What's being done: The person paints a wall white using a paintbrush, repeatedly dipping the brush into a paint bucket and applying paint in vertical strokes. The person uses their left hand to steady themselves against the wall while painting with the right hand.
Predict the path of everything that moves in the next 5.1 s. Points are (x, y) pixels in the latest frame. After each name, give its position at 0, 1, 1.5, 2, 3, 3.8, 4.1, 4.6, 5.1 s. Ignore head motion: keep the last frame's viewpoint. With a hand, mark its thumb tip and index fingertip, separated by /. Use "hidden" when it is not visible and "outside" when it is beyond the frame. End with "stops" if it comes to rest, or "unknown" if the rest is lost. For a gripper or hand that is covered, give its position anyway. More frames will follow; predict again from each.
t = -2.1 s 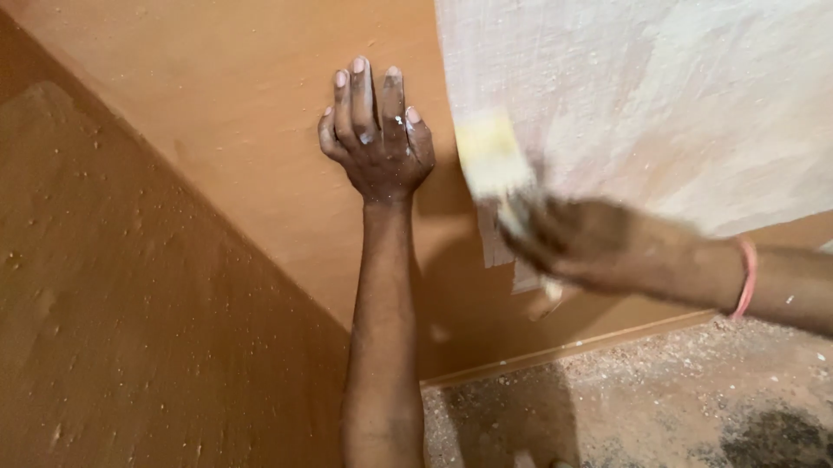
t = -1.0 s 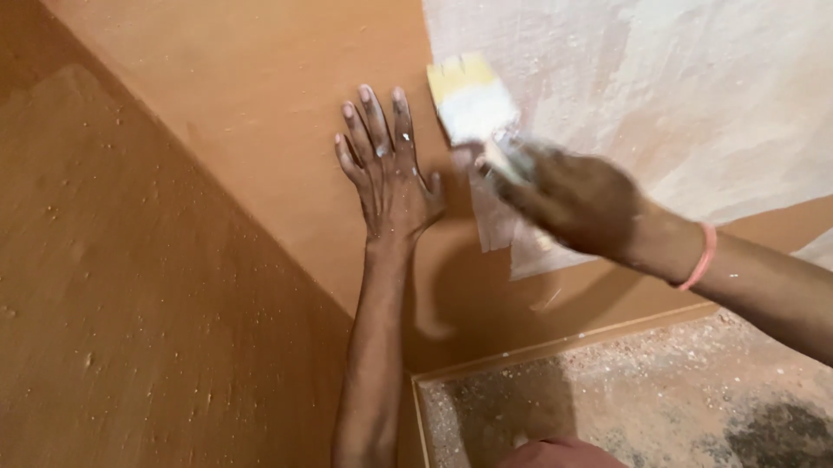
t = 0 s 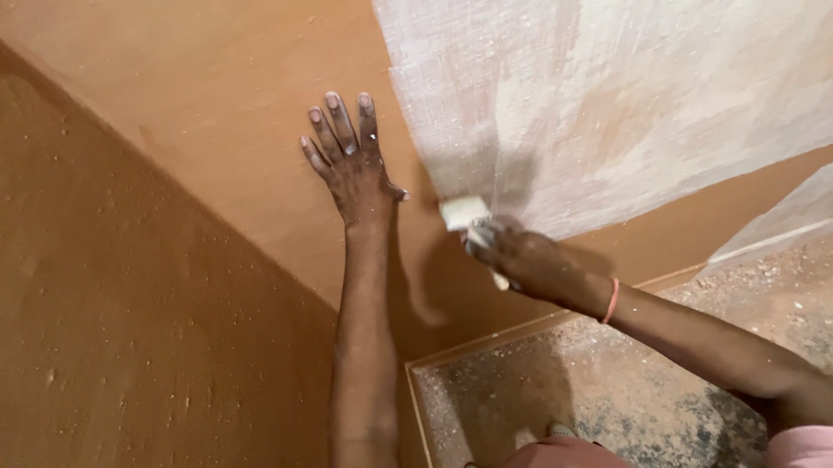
paintbrush with yellow bristles: (474, 229) (446, 175) (468, 263) (469, 260) (472, 244) (475, 170) (479, 166) (515, 122) (470, 130)
right hand: (498, 267)/(464, 245) (449, 205)/(453, 192) (471, 284)/(470, 267) (476, 289)/(471, 270) (494, 273)/(461, 256) (488, 201)/(473, 192) (491, 201)/(477, 188) (534, 169)/(518, 150) (491, 183)/(468, 158)

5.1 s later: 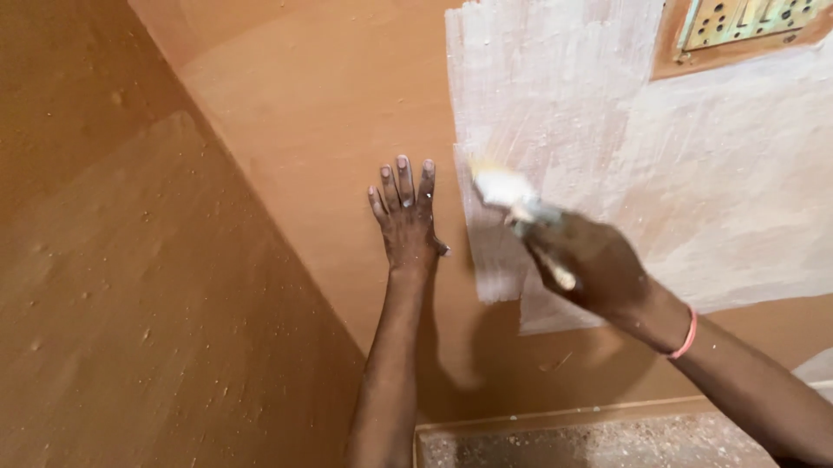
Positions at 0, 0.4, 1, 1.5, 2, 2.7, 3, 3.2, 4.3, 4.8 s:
paintbrush with yellow bristles: (519, 209) (499, 231) (517, 246) (562, 227) (576, 237) (547, 281) (571, 271) (560, 282) hidden outside
left hand: (447, 251)/(426, 165) (446, 249)/(426, 165) (450, 250)/(426, 166) (447, 250)/(424, 168) (450, 255)/(421, 171) (456, 272)/(429, 187) (450, 281)/(434, 200) (450, 292)/(435, 209) outside outside
right hand: (532, 255)/(514, 231) (523, 274)/(497, 241) (533, 275)/(515, 257) (574, 271)/(561, 252) (575, 271)/(564, 254) (551, 309)/(544, 296) (572, 294)/(571, 282) (553, 312)/(549, 300) outside outside

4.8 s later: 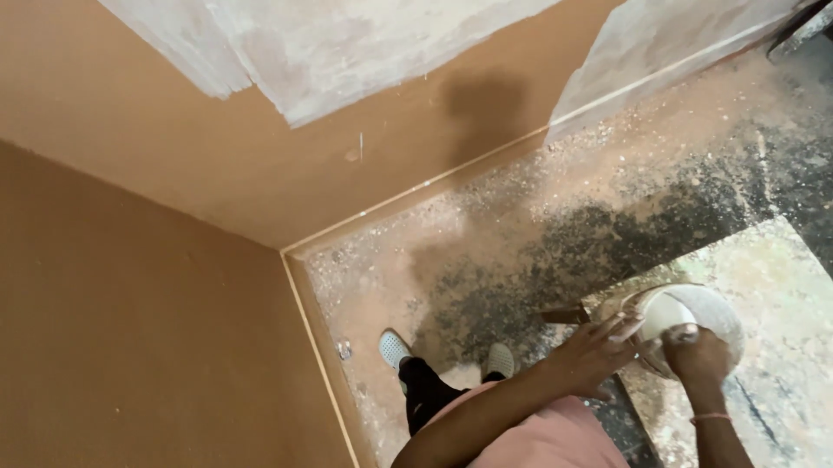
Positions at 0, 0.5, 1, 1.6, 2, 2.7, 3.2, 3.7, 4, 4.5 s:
paintbrush with yellow bristles: (686, 325) (685, 385) (699, 403) (723, 426) (737, 453) (570, 326) (469, 250) (381, 209) (356, 144) (254, 102)
left hand: (610, 403)/(652, 344) (601, 394)/(646, 328) (599, 398)/(659, 339) (584, 407)/(650, 378) (568, 408)/(633, 384) (508, 407)/(542, 343) (423, 355)/(434, 279) (375, 278)/(345, 216) (260, 142)/(189, 98) outside
right hand: (671, 325)/(685, 341) (686, 376)/(701, 369) (740, 389)/(737, 391) (774, 415)/(732, 401) (793, 464)/(759, 446) (650, 347)/(625, 332) (498, 269)/(475, 259) (412, 218)/(398, 218) (381, 163)/(375, 152) (262, 115)/(282, 91)

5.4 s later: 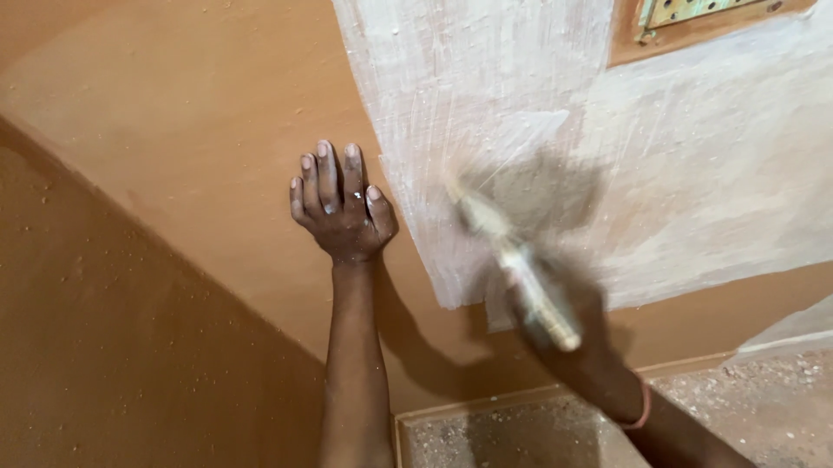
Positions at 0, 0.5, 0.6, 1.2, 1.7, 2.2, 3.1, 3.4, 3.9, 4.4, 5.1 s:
paintbrush with yellow bristles: (508, 247) (503, 260) (495, 272) (513, 264) (659, 233) (507, 278) (564, 255) (634, 252) (566, 259) (500, 306) (565, 244)
right hand: (521, 288)/(525, 265) (503, 277)/(500, 257) (514, 285)/(512, 265) (549, 257)/(542, 242) (653, 258)/(645, 239) (526, 300)/(515, 289) (590, 277)/(586, 257) (627, 274)/(631, 254) (591, 286)/(586, 267) (514, 322)/(513, 304) (580, 271)/(581, 251)

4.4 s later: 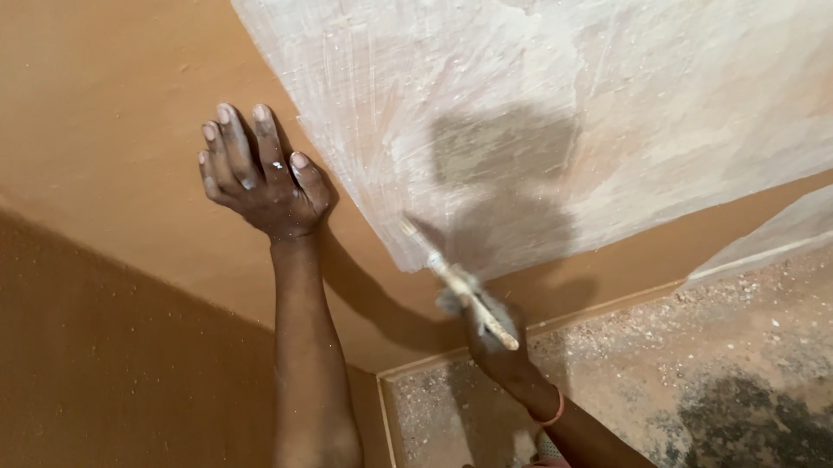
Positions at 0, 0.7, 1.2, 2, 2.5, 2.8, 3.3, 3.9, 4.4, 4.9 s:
paintbrush with yellow bristles: (454, 277) (516, 207) (513, 178) (492, 126) (467, 260) (443, 148) (442, 288) (411, 225) (489, 199) (467, 293)
right hand: (470, 293)/(468, 273) (533, 235)/(533, 213) (525, 217)/(529, 187) (510, 194)/(517, 172) (480, 309)/(465, 267) (464, 208)/(460, 175) (446, 324)/(439, 288) (414, 266)/(401, 235) (492, 229)/(485, 205) (472, 254)/(465, 234)

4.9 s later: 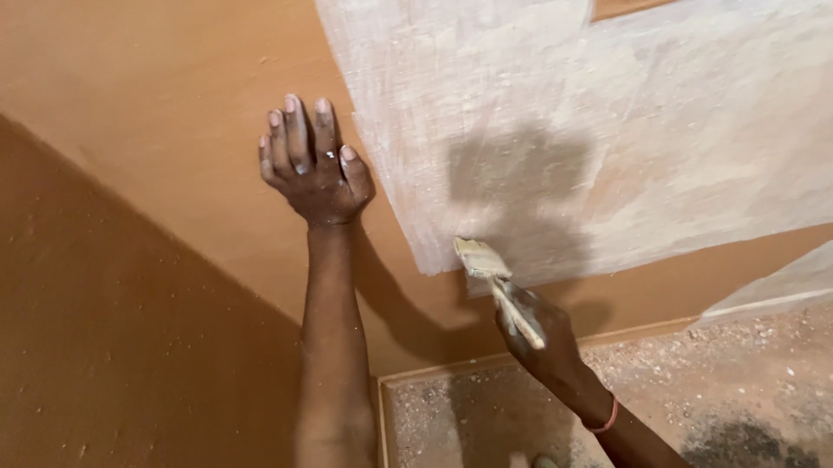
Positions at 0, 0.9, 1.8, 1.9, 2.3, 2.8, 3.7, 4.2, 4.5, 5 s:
paintbrush with yellow bristles: (495, 282) (634, 213) (695, 138) (621, 188) (799, 86) (664, 112) (611, 96) (579, 107) (531, 185) (539, 114)
right hand: (502, 247)/(497, 227) (626, 235)/(623, 217) (703, 167)/(703, 151) (649, 193)/(647, 178) (778, 108)/(804, 81) (664, 146)/(674, 121) (577, 154)/(604, 121) (576, 168)/(608, 126) (525, 235)/(533, 196) (533, 189)/(551, 152)

